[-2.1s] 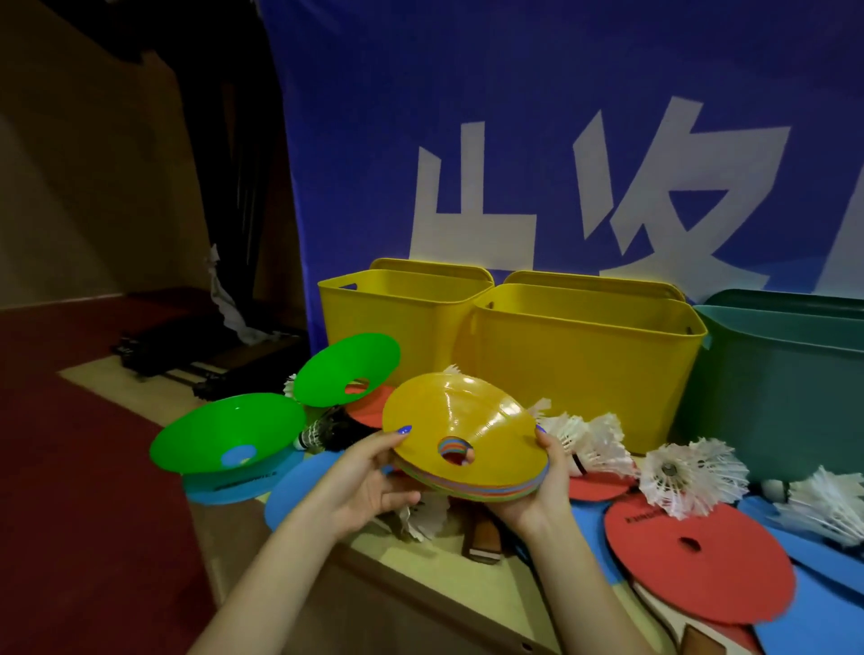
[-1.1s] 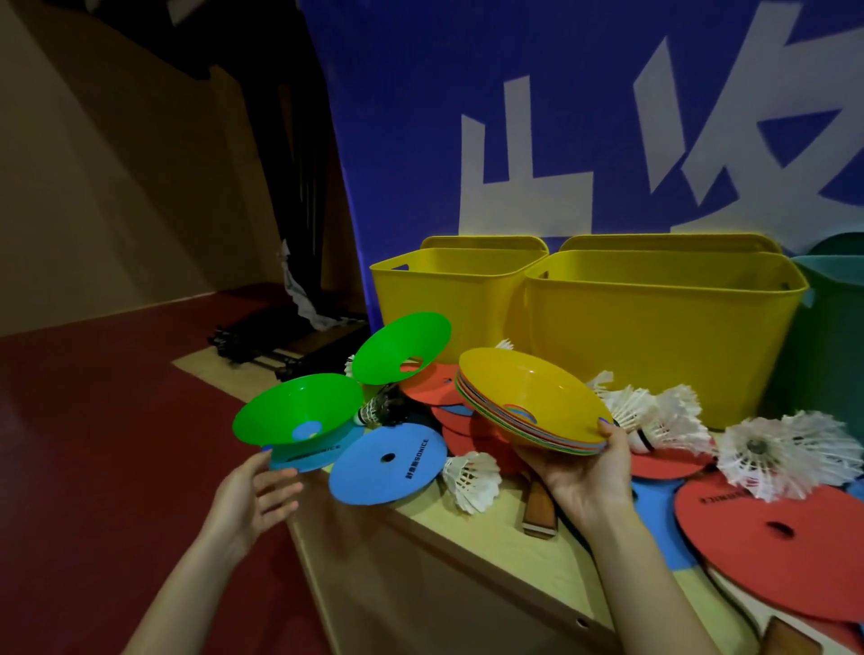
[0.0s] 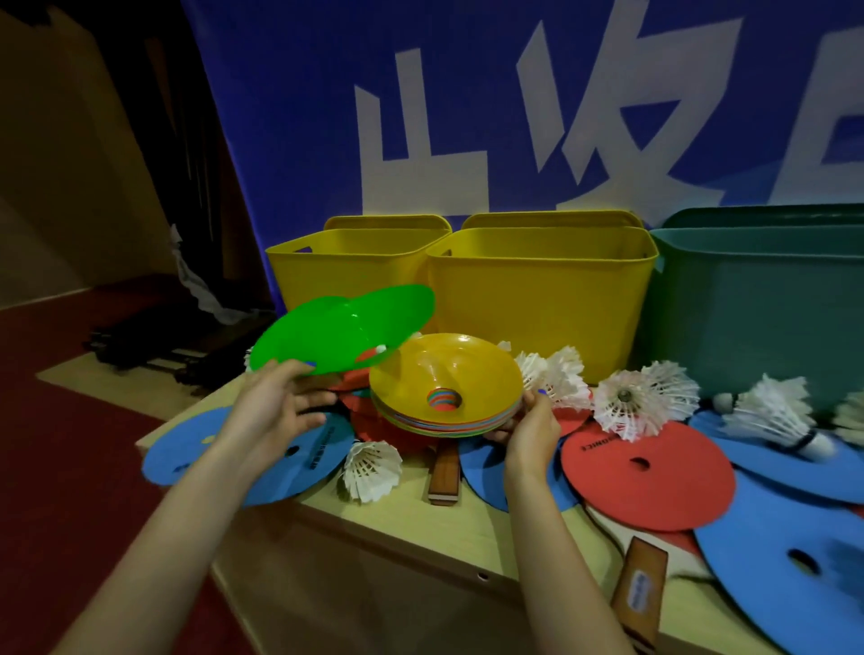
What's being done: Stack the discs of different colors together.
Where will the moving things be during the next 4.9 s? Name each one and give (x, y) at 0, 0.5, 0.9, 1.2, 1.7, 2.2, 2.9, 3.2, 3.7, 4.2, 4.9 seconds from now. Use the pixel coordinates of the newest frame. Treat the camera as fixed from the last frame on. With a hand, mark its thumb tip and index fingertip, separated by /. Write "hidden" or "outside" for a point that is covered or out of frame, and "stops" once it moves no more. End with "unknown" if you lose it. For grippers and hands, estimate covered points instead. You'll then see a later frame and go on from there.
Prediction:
stack of multicolored cone discs: (447, 386) (448, 418) stops
green cone disc: (354, 331) (442, 377) stops
green cone disc: (300, 320) (300, 320) (300, 320) (300, 320) (305, 334) (304, 336) (394, 296) (447, 377) stops
black shuttlecock: (284, 399) (284, 399) (284, 399) (284, 399) (284, 399) (284, 399) (284, 399) (284, 399) (215, 415) (248, 407) (252, 405)
left hand: (310, 364)/(310, 357) (367, 363)/(353, 344) (305, 381)/(322, 384) (298, 369)/(308, 377) (259, 375)/(267, 384) (266, 357)/(272, 362) (332, 324)/(338, 336) (346, 376)/(333, 383) (221, 420)/(194, 405) (265, 407)/(199, 382) (261, 385)/(199, 345)
right hand: (537, 395)/(511, 389) (512, 381)/(498, 378) (501, 399)/(507, 382) (502, 397)/(508, 381) (503, 396)/(512, 382) (501, 395)/(513, 380) (503, 396)/(514, 383) (520, 383)/(506, 384) (516, 390)/(510, 382) (515, 390)/(509, 381) (497, 399)/(491, 390)

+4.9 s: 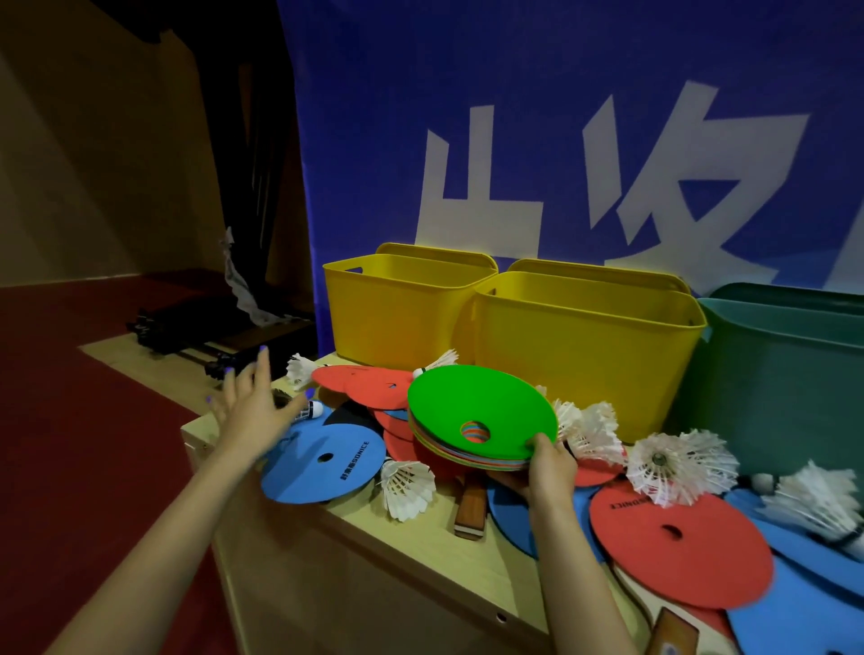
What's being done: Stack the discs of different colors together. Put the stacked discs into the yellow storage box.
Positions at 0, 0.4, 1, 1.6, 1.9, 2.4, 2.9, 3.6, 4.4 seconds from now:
stack of multicolored cone discs: (478, 451) (496, 446) (534, 428) (432, 370) (415, 267) (423, 262) hidden hidden hidden
green cone disc: (481, 417) (499, 406) (539, 386) (436, 340) (414, 249) (423, 250) hidden hidden hidden
green cone disc: (482, 411) (499, 399) (538, 379) (438, 334) (417, 245) (426, 248) hidden hidden hidden
white shuttlecock: (406, 488) (406, 488) (406, 488) (406, 488) (406, 488) (406, 488) (406, 488) (406, 488) (429, 493)
white shuttlecock: (595, 435) (595, 435) (595, 435) (595, 435) (595, 435) (595, 435) (595, 435) (595, 435) (580, 445)
left hand: (306, 392)/(258, 346) (446, 381)/(451, 380) (477, 360)/(521, 366) (366, 317)/(398, 328) (354, 255)/(361, 256) (382, 256)/(382, 253) (352, 277)/(355, 276) (365, 514)/(401, 452) (428, 514)/(433, 481)
right hand: (529, 441)/(524, 431) (553, 447)/(550, 434) (595, 404)/(610, 376) (476, 372)/(481, 336) (453, 257)/(453, 252) (456, 258)/(450, 254) (445, 274)/(448, 267) (419, 436)/(408, 417) (594, 451)/(572, 439)

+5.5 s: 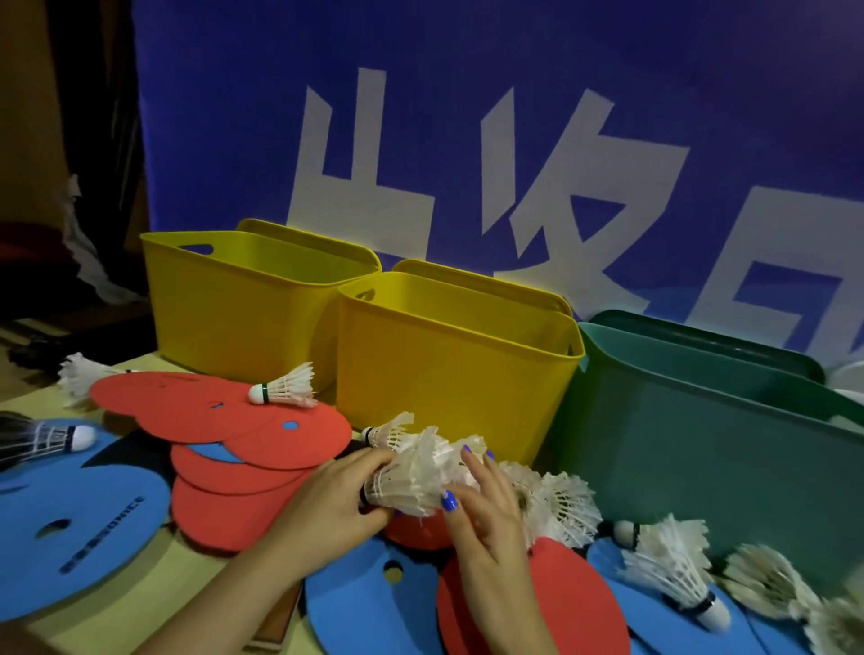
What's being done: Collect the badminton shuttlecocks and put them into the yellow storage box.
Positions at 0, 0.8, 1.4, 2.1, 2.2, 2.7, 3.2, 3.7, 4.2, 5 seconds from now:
white shuttlecock: (391, 483) (388, 488) (395, 506) (390, 474) (379, 465) (382, 482) (381, 484) (372, 480) (298, 441) (323, 439)
white shuttlecock: (424, 473) (422, 479) (426, 508) (421, 468) (401, 450) (410, 473) (408, 475) (394, 477) (304, 408) (342, 425)
white shuttlecock: (520, 497) (518, 477) (458, 510) (455, 468) (428, 440) (442, 475) (436, 476) (422, 480) (312, 384) (359, 409)
white shuttlecock: (564, 508) (564, 508) (564, 508) (564, 508) (552, 500) (540, 456) (479, 469) (455, 482) (324, 364) (379, 393)
white shuttlecock: (416, 466) (416, 466) (416, 466) (416, 466) (416, 466) (416, 466) (416, 466) (416, 466) (416, 466) (449, 446)
left hand: (389, 512)/(414, 464) (386, 516)/(406, 478) (399, 535)/(415, 489) (403, 509)/(402, 456) (400, 500)/(394, 447) (395, 511)/(396, 469) (397, 519)/(400, 468) (408, 522)/(403, 429) (345, 424)/(301, 389) (379, 449)/(318, 381)
right hand: (437, 499)/(422, 471) (531, 487)/(543, 464) (472, 501)/(466, 485) (564, 489)/(575, 456) (538, 500)/(556, 473) (570, 487)/(566, 471) (504, 479)/(507, 470) (485, 477)/(492, 444) (486, 506)/(475, 484) (470, 421)/(475, 431)

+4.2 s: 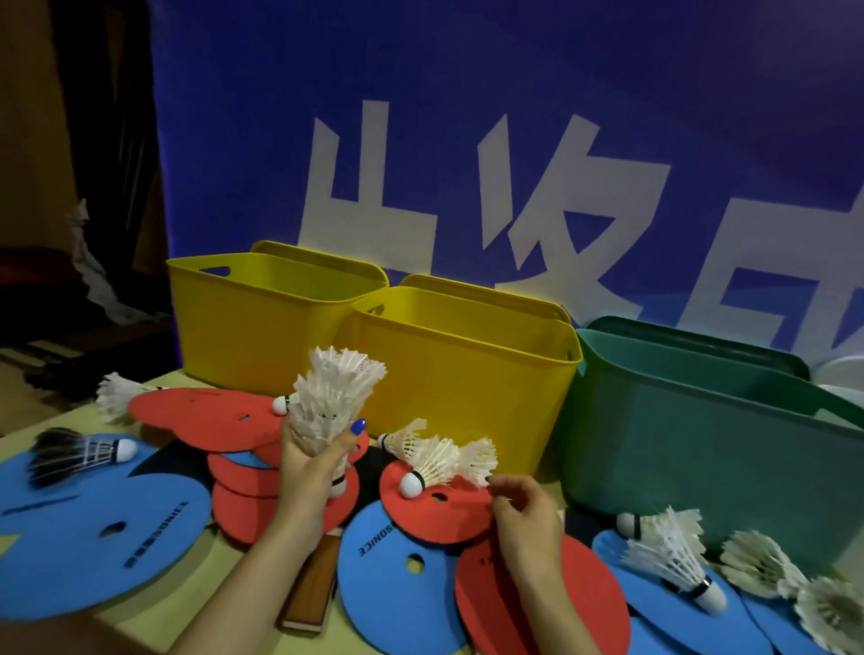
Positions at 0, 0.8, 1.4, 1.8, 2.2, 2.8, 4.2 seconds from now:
white shuttlecock: (321, 446) (344, 442) (372, 461) (362, 450) (300, 425) (302, 426) (412, 305)
white shuttlecock: (324, 416) (359, 428) (390, 454) (383, 440) (320, 410) (321, 410) (431, 310)
white shuttlecock: (332, 393) (376, 413) (410, 449) (405, 430) (339, 395) (340, 396) (452, 316)
white shuttlecock: (344, 374) (395, 398) (430, 444) (428, 422) (359, 381) (360, 383) (477, 321)
white shuttlecock: (431, 466) (460, 444) (456, 437) (455, 414) (381, 367) (381, 371) (500, 319)
white shuttlecock: (402, 440) (402, 440) (402, 440) (402, 440) (402, 440) (412, 437) (529, 313)
left hand: (366, 428)/(324, 398) (399, 448)/(338, 390) (416, 488)/(388, 418) (416, 469)/(372, 411) (350, 427)/(289, 393) (351, 432)/(297, 407) (419, 342)/(424, 265)
right hand: (497, 500)/(486, 480) (479, 422)/(484, 431) (468, 422)/(462, 426) (510, 413)/(495, 398) (407, 472)/(401, 447) (413, 450)/(406, 436) (518, 334)/(534, 298)

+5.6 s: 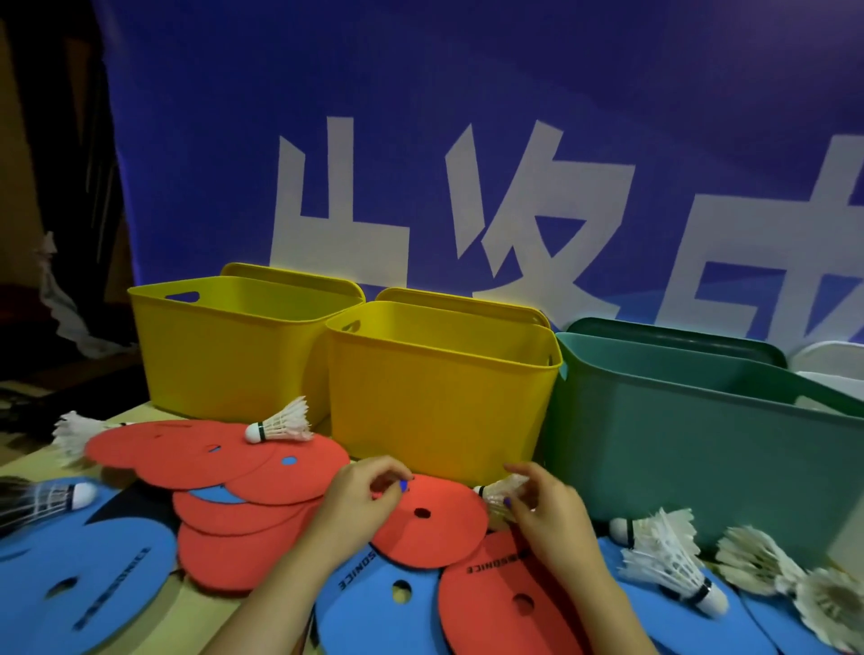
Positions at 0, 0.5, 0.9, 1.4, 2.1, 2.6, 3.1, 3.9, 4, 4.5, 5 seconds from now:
white shuttlecock: (502, 497) (418, 376) (423, 457) (415, 447) (435, 449) (421, 449) (428, 448) (441, 429) (439, 432) (416, 451) (393, 467)
white shuttlecock: (279, 424) (279, 424) (279, 424) (279, 424) (295, 417) (287, 428) (296, 425) (404, 448) (408, 449) (391, 487) (378, 507)
flat red disc: (427, 520) (409, 485) (424, 524) stops
left hand: (399, 482)/(418, 481) (425, 494)/(409, 450) (398, 454)/(413, 451) (415, 471)/(413, 451) (304, 444)/(291, 412) (276, 440)/(270, 422) (281, 440)/(282, 421) (395, 488)/(395, 456) (399, 488)/(395, 460) (236, 458)/(231, 404) (28, 506)/(5, 542)
right hand: (511, 496)/(501, 461) (456, 394)/(437, 378) (461, 454)/(464, 439) (419, 448)/(443, 431) (420, 460)/(451, 441) (409, 465)/(442, 435) (413, 460)/(450, 433) (415, 450)/(450, 410) (394, 458)/(451, 409) (389, 470)/(434, 418) (366, 496)/(416, 421)

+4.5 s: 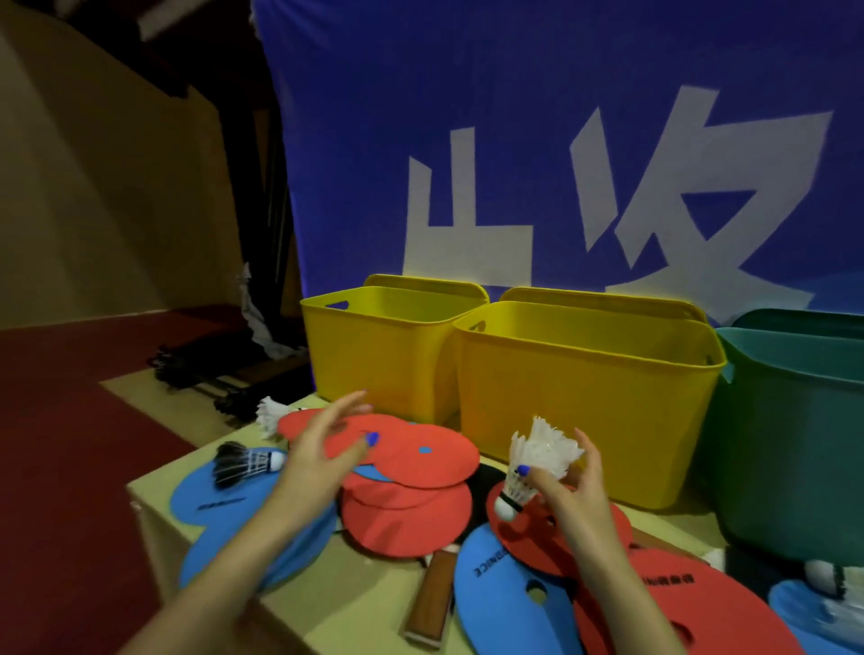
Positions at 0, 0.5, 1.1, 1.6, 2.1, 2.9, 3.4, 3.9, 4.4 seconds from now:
black shuttlecock: (246, 463) (245, 463) (378, 414) (455, 449) (451, 449) (452, 450) (446, 451) (499, 433) (523, 431)
white shuttlecock: (547, 448) (523, 458) (463, 487) (455, 483) (460, 483) (458, 481) (454, 482) (499, 470) (530, 464)
white shuttlecock: (521, 483) (508, 501) (468, 537) (463, 531) (468, 531) (458, 521) (456, 525) (497, 512) (529, 489)
white shuttlecock: (274, 416) (274, 416) (274, 416) (274, 416) (274, 416) (271, 406) (255, 358) (441, 386) (531, 397)
left hand: (383, 440)/(378, 394) (243, 465)/(231, 489) (370, 417)/(368, 419) (449, 441)/(451, 456) (375, 416)/(392, 410) (282, 413)/(275, 423) (252, 365)/(247, 376) (453, 414)/(450, 406) (537, 396)/(543, 371)
right hand: (518, 466)/(565, 418) (496, 490)/(544, 420) (455, 520)/(472, 448) (448, 528)/(472, 426) (455, 528)/(475, 420) (453, 516)/(475, 424) (451, 521)/(471, 426) (485, 505)/(531, 410) (501, 494)/(554, 403)

